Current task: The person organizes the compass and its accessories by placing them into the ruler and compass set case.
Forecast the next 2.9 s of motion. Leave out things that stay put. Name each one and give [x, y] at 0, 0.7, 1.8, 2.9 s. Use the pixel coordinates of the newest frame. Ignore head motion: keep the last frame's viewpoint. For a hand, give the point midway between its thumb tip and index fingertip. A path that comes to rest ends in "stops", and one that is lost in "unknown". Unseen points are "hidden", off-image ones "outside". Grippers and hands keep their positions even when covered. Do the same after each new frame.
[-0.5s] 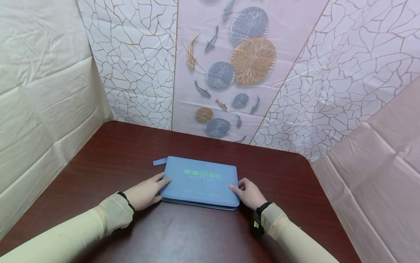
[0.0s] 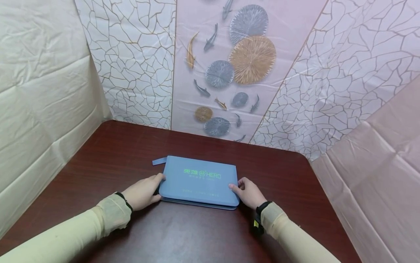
left hand: [168, 187] [168, 187] [161, 195] [167, 163]

